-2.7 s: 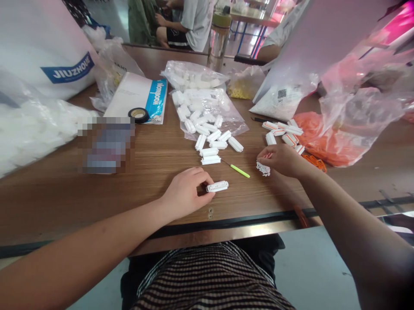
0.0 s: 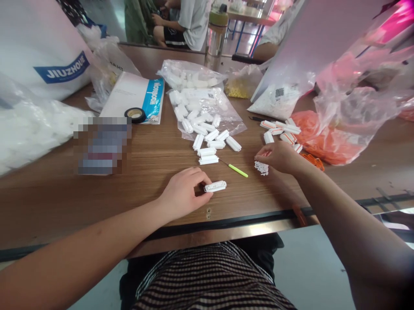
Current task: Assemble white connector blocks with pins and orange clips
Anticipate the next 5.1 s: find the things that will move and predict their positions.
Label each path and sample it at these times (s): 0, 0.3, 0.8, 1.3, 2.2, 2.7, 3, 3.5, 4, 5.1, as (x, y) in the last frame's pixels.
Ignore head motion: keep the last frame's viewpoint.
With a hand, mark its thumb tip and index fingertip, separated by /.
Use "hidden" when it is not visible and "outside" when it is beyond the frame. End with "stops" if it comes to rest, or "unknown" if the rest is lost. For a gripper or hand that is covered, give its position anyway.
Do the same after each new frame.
right hand: (258, 157)/(258, 160) (238, 173)/(239, 176) (225, 183)/(227, 187) (229, 185)/(227, 188) (268, 156)/(270, 160) (268, 154)/(269, 158) (269, 157)/(268, 158) (259, 161)/(260, 164) (226, 183)/(227, 186) (274, 160)/(274, 161)

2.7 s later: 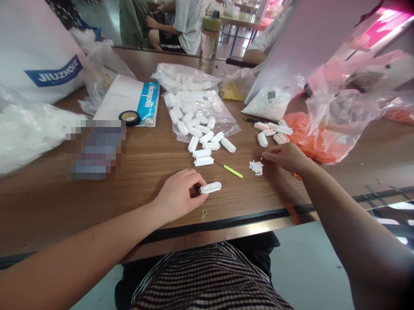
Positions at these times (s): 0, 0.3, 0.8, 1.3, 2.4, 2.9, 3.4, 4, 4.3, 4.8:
right hand: (262, 155)/(263, 159) (263, 158)/(262, 159) (253, 162)/(254, 165) (221, 184)/(222, 187) (268, 160)/(268, 161) (270, 163)/(264, 164) (267, 165)/(267, 167) (272, 165)/(270, 164) (271, 165)/(272, 166) (272, 165)/(272, 167)

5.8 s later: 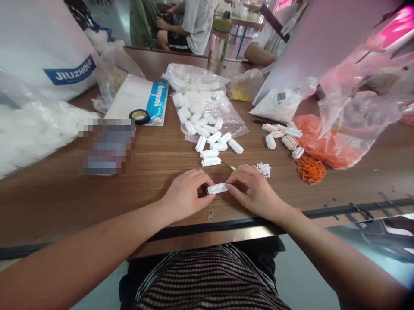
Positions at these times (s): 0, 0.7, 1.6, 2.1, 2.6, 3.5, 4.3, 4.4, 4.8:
right hand: (229, 185)/(230, 189) (236, 186)/(231, 187) (276, 158)/(274, 160) (271, 159)/(272, 160) (230, 186)/(230, 190) (239, 184)/(235, 185) (267, 160)/(261, 163) (268, 159)/(263, 160) (265, 161)/(268, 165)

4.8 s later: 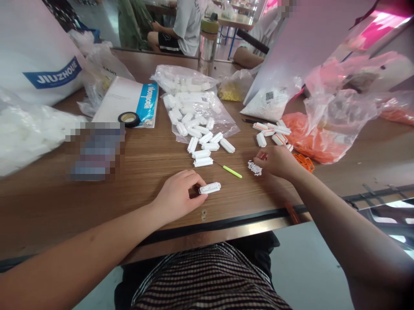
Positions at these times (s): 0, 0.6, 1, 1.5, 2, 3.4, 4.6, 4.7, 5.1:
right hand: (256, 160)/(259, 163) (256, 160)/(256, 161) (240, 170)/(240, 172) (221, 186)/(220, 191) (225, 189)/(217, 187) (222, 185)/(219, 189) (219, 190)/(214, 189) (226, 180)/(220, 175) (233, 167)/(234, 169)

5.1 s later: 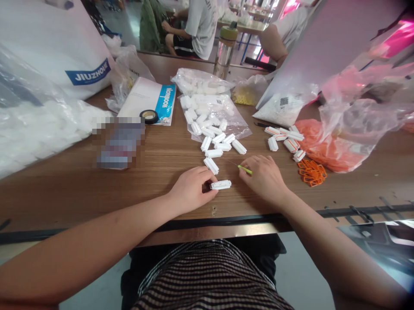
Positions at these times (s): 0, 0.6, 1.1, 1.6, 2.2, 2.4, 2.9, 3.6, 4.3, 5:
green-handled pick tool: (245, 170) (258, 150) (255, 167) (248, 173) (246, 173) (246, 174) (242, 181) (245, 176) stops
right hand: (244, 168)/(245, 170) (249, 149)/(250, 154) (246, 153)/(247, 170) (234, 162)/(237, 180) (233, 162)/(237, 180) (233, 163)/(237, 181) (227, 173)/(234, 189) (233, 166)/(235, 186) stops

